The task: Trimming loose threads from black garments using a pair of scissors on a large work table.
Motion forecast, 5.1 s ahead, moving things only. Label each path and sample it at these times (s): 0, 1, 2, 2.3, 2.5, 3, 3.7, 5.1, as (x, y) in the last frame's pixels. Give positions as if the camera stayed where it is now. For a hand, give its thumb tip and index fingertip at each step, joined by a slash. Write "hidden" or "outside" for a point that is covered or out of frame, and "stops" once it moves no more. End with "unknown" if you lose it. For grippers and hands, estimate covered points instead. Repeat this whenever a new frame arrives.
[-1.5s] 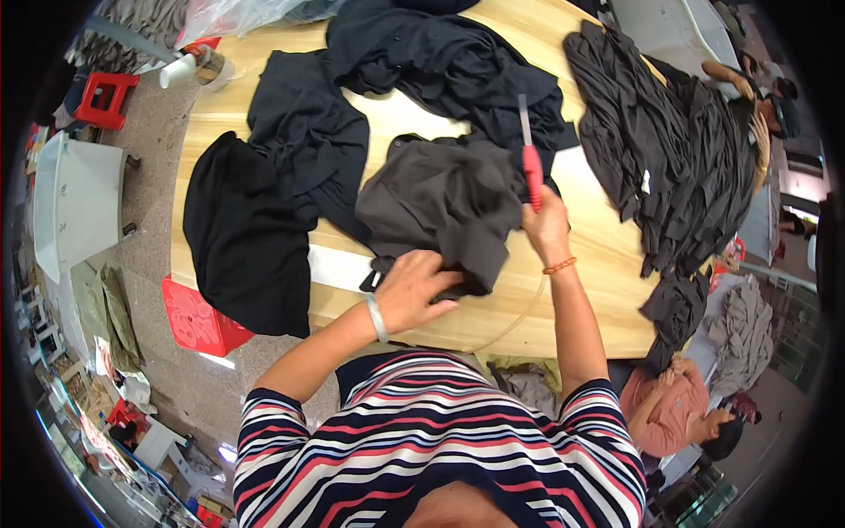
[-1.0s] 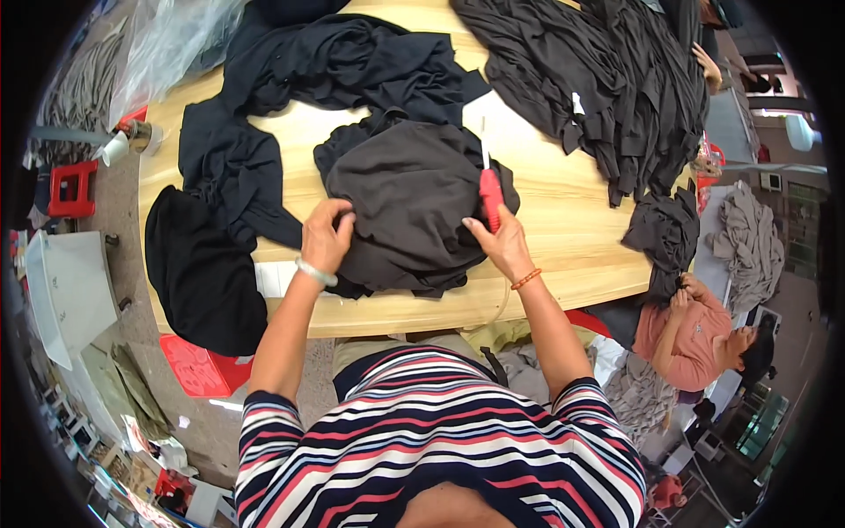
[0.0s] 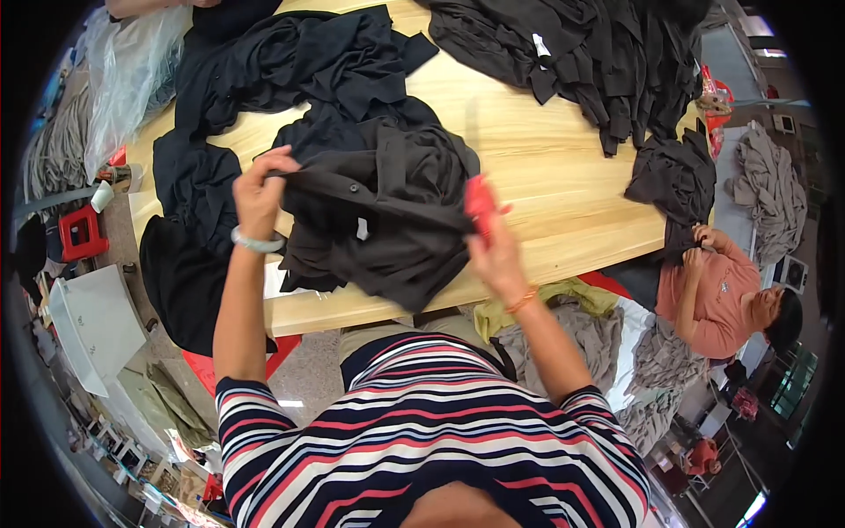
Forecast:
red-handled tool with metal nozzle: (478, 198) (504, 271) (493, 266) (489, 253) (461, 229) (511, 260) (502, 232) (535, 235)
dark gray buttoned shirt: (383, 211) (409, 185) (408, 175) (411, 171) (418, 179) (401, 189) (416, 174) hidden
left hand: (276, 184)/(292, 169) (419, 208)/(423, 204) (404, 176)/(404, 179) (409, 175)/(400, 186) (404, 179)/(399, 186) (433, 215)/(439, 216) (410, 201)/(400, 185) unknown
right hand: (472, 238)/(478, 207) (512, 288)/(512, 268) (501, 284)/(500, 264) (494, 274)/(497, 251) (478, 256)/(480, 234) (508, 277)/(503, 251) (505, 251)/(509, 233) (532, 249)/(537, 229)

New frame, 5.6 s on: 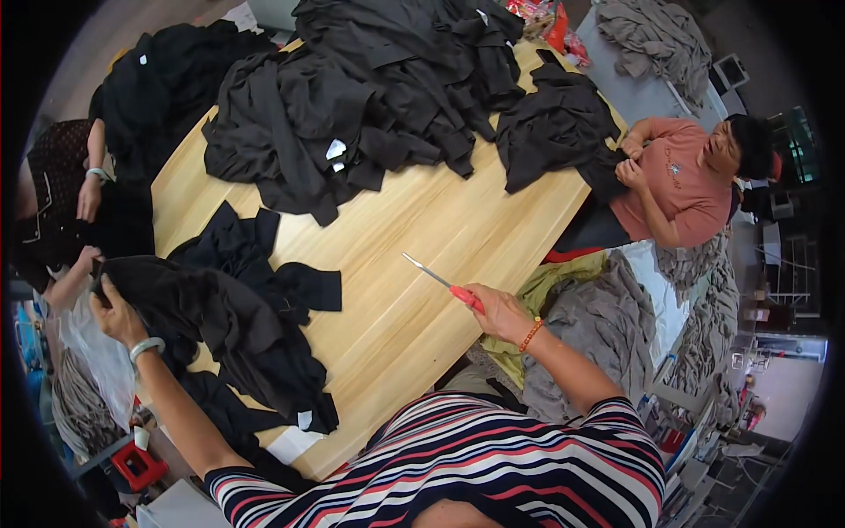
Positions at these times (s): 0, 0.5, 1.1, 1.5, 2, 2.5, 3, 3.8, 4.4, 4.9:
red-handled tool with metal nozzle: (462, 294) (470, 294) (480, 252) (563, 197) (514, 208) (514, 185) (585, 191) (565, 190) (591, 190) (579, 195)
dark gray buttoned shirt: (211, 317) (202, 284) stops
dark gray shirt: (554, 125) (554, 125) (554, 125) (554, 125) (554, 125) (550, 130) (530, 167) (513, 170) (548, 198) (554, 153)
left hand: (105, 276)/(106, 278) (299, 310)/(283, 274) (278, 244)/(270, 223) (326, 143)/(321, 109) (286, 167)/(285, 153) (283, 172)/(284, 162) (282, 173)/(283, 160) (507, 191)/(510, 174) (569, 157)/(565, 151) (317, 146)/(283, 131)
right hand: (474, 305)/(467, 289) (478, 304)/(471, 286) (484, 266)/(482, 250) (557, 207)/(560, 202) (526, 219)/(523, 216) (530, 208)/(524, 200) (580, 206)/(581, 201) (564, 202)/(565, 194) (581, 196)/(581, 182) (572, 203)/(571, 186)

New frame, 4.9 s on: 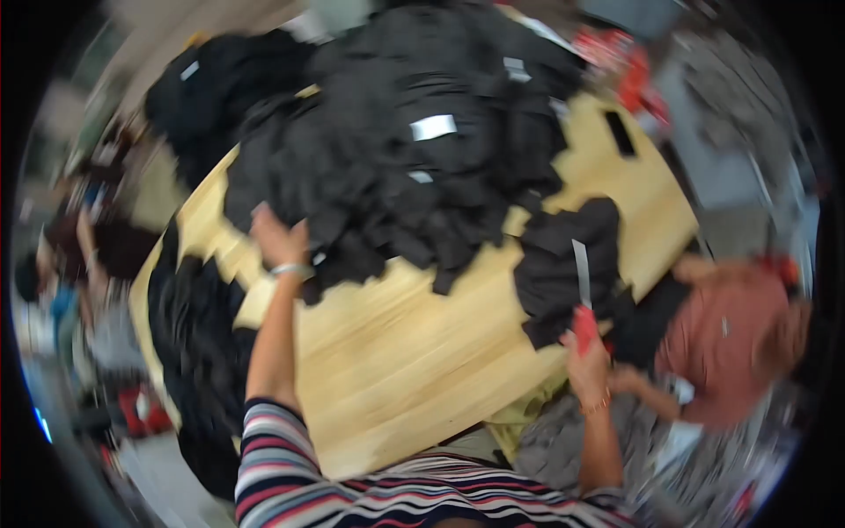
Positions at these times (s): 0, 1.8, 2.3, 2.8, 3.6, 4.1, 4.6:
red-handled tool with metal nozzle: (584, 325) (463, 340) (412, 353) (458, 355) (464, 412) (461, 423) (431, 448)
dark gray long-sleeved shirt: hidden (330, 329) (330, 324) (362, 341) (351, 333) stops
left hand: (304, 222)/(270, 205) (340, 370)/(333, 360) (298, 364)/(299, 360) (390, 395)/(378, 377) (403, 381)/(397, 352) (402, 380)/(404, 374) (381, 357)/(379, 347)
right hand: (570, 333)/(578, 310) (452, 360)/(451, 352) (434, 363)/(427, 350) (459, 368)/(460, 349) (468, 428)/(470, 413) (464, 437)/(464, 422) (446, 458)/(447, 446)

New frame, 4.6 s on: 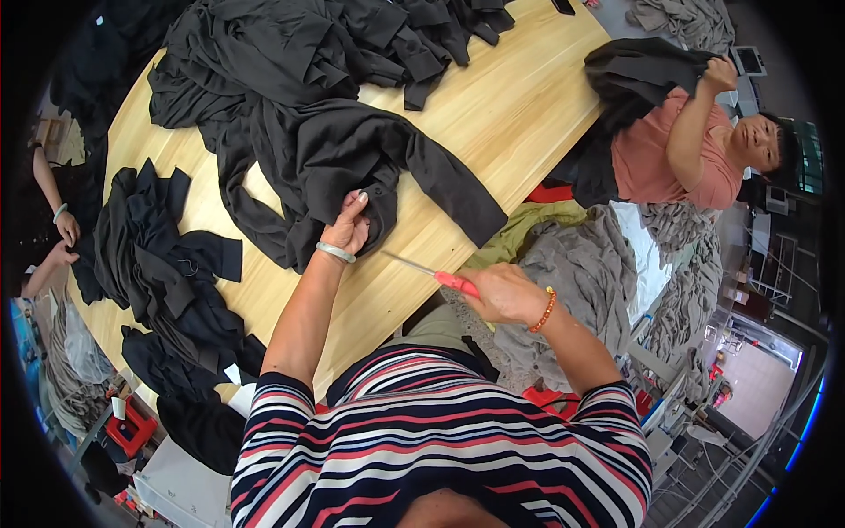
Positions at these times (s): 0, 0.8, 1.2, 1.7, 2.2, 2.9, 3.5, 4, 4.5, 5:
red-handled tool with metal nozzle: (452, 280) (470, 268) (458, 271) (443, 278) (456, 251) (444, 216) hidden hidden (520, 146) (474, 174)
dark gray long-sleeved shirt: (330, 172) (332, 172) (329, 180) (315, 179) (311, 182) (309, 178) (485, 233) (492, 71) (543, 83) (543, 83)
left hand: (366, 196)/(361, 188) (377, 245)/(380, 212) (353, 244)/(355, 232) (349, 222)/(347, 225) (363, 178)/(365, 163) (368, 216)/(349, 175) (519, 341)/(525, 322) outside (348, 100)/(355, 60) (311, 156)/(301, 133)
right hand: (472, 286)/(468, 274) (481, 278)/(473, 259) (471, 282)/(464, 263) (461, 293)/(457, 281) (468, 263)/(461, 247) (456, 233)/(448, 207) (444, 262)/(431, 227) (536, 136)/(540, 121) (523, 160)/(524, 145) (475, 192)/(475, 160)

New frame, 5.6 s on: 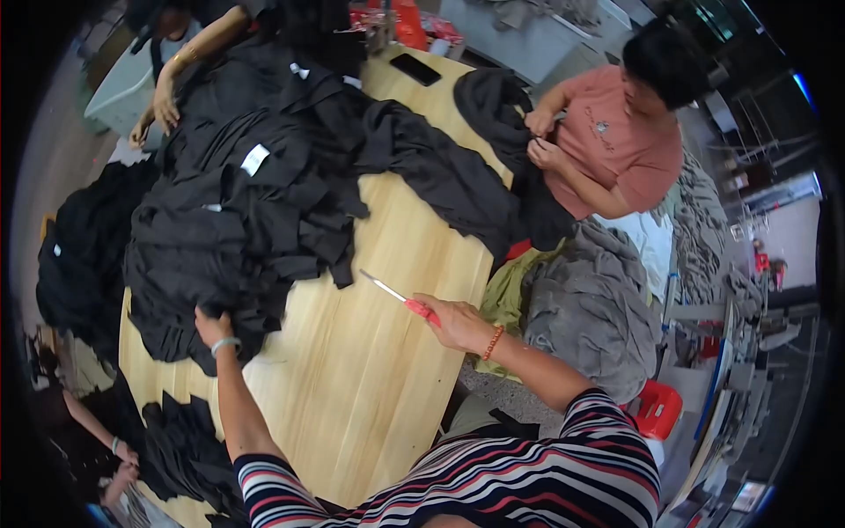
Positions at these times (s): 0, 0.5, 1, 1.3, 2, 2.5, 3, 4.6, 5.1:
red-handled tool with metal nozzle: (419, 308) (405, 313) (411, 316) (506, 240) (547, 260) (537, 256) (473, 273) (428, 375) (442, 428)
bunch of dark gray shirts: (205, 297) (244, 340) (243, 331) (252, 327) (242, 327) (240, 332) (261, 347) (293, 343) (293, 343)
left hand: (231, 307)/(203, 298) (294, 371)/(263, 360) (294, 366)/(260, 357) (288, 367)/(256, 358) (280, 368)/(248, 360) (280, 371)/(249, 363) (351, 353)/(313, 350) (353, 456)/(346, 455) (387, 417)/(376, 403)
right hand: (433, 319)/(422, 293) (418, 325)/(405, 299) (424, 327)/(414, 302) (497, 255)/(504, 229) (536, 272)/(534, 273) (527, 268)/(529, 270) (466, 287)/(461, 268) (443, 380)/(418, 367) (463, 429)/(444, 418)

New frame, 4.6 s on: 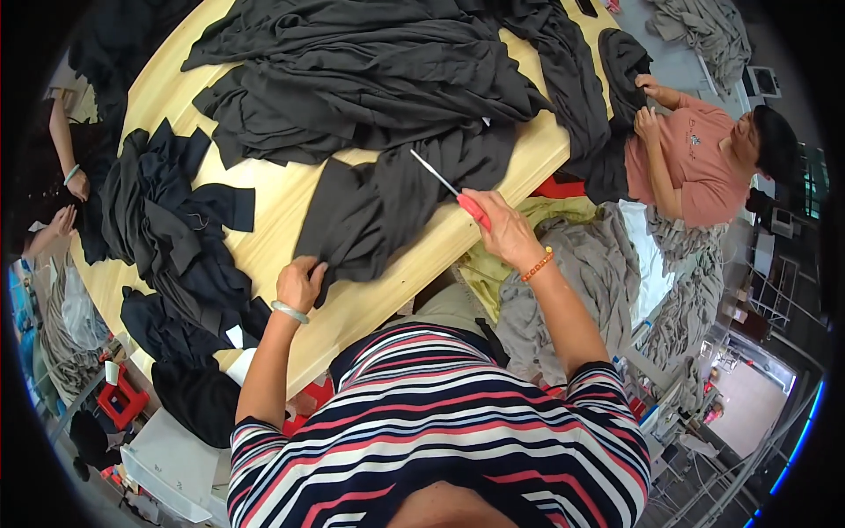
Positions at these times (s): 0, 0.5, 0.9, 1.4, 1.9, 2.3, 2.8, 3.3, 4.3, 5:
red-handled tool with metal nozzle: (470, 206) (450, 272) (432, 275) (428, 285) (373, 156) (453, 187) (465, 225) (451, 231) (448, 282) (524, 208)
dark gray shirt with white tag: (396, 198) (381, 197) (384, 191) (379, 199) (366, 205) (384, 210) (396, 210) (395, 206) (418, 185) (503, 138)
left hand: (327, 269)/(319, 266) (385, 243)/(383, 223) (374, 247)/(374, 226) (366, 260)/(352, 233) (347, 172)/(344, 177) (305, 201)/(314, 200) (334, 192)/(345, 184) (340, 205)/(347, 209) (342, 237)/(342, 221) (467, 31)/outside
right hand: (480, 220)/(467, 191) (472, 283)/(457, 263) (457, 288)/(440, 266) (457, 291)/(437, 271) (385, 172)/(371, 142) (473, 202)/(459, 189) (473, 244)/(467, 222) (466, 247)/(461, 229) (463, 291)/(450, 277) (547, 216)/(550, 186)

